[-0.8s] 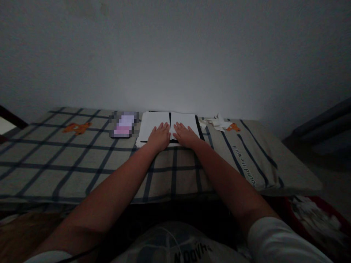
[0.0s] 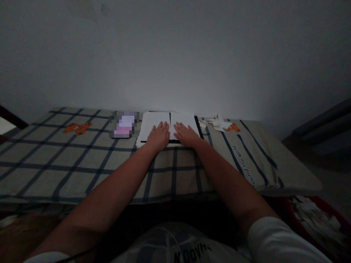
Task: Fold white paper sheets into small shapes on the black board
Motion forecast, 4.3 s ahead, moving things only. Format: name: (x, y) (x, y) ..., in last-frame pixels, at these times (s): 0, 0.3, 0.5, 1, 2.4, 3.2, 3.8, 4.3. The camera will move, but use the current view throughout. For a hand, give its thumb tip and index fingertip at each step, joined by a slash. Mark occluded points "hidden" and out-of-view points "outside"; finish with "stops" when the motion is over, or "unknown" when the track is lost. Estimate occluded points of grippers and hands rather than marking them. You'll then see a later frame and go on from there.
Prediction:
white paper half-sheet: (184, 126) (185, 126) (185, 126) hidden (188, 125) (186, 128) (176, 122) (172, 124)

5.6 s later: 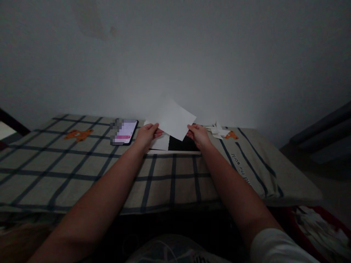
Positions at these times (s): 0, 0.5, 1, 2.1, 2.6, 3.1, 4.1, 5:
white paper half-sheet: (175, 118) (173, 119) (176, 126) (183, 133) (184, 134) (183, 136) (186, 137) (190, 134)
white paper half-sheet: (156, 140) (156, 140) (156, 140) (154, 139) (148, 147) (146, 144) (142, 135) (155, 145)
thin black board: (177, 142) (177, 142) (177, 142) (177, 142) (177, 142) (177, 142) (172, 144) (179, 123)
left hand: (158, 124)/(159, 128) (153, 126)/(152, 122) (158, 126)/(157, 125) (163, 150)/(162, 143) (158, 151)/(159, 149) unknown
right hand: (188, 125)/(190, 127) (190, 127)/(192, 127) (193, 126)/(193, 124) (180, 138)/(173, 129) (174, 150)/(174, 145) (174, 150)/(175, 150) (173, 150)/(176, 147) (186, 137)/(183, 137)

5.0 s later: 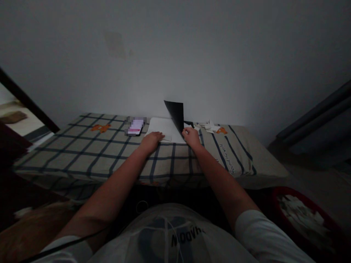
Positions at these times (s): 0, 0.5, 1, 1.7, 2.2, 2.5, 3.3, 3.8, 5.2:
white paper half-sheet: (188, 129) (186, 132) (184, 130) (172, 122) (173, 123) (174, 126) (172, 124) (171, 123) (169, 123)
thin black board: (177, 118) (172, 123) (171, 128) (172, 125) stops
left hand: (158, 140)/(164, 136) (163, 137)/(166, 133) (161, 139)/(161, 134) (163, 120)/(165, 119) (163, 120)/(163, 121) (161, 117)/(163, 121) (162, 118)/(162, 120) (161, 117)/(160, 119) (159, 116)/(159, 118)
right hand: (184, 131)/(182, 132) (177, 135)/(176, 136) (177, 137)/(172, 131) (177, 127)/(174, 126) (175, 129)/(174, 129) (180, 123)/(183, 131) (182, 122)/(182, 123) (182, 123)/(182, 124) (180, 126)/(181, 127)

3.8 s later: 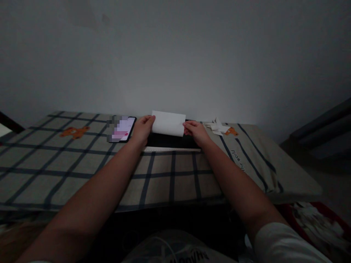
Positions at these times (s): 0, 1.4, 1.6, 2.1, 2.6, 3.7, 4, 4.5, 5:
white paper half-sheet: (168, 123) (166, 124) (167, 126) (165, 131) stops
left hand: (155, 116)/(155, 119) (152, 116)/(152, 117) (158, 120)/(157, 121) (172, 141)/(171, 142) (169, 143)/(171, 142) (171, 134)/(172, 136) (168, 129)/(169, 123) (171, 135)/(173, 133) (170, 136)/(170, 137)
right hand: (182, 124)/(183, 125) (180, 128)/(182, 128) (183, 130)/(182, 129) (186, 131)/(183, 127) (188, 131)/(184, 127) (180, 135)/(179, 136) (177, 137)/(178, 138) (177, 136)/(179, 143) (181, 137)/(174, 134)

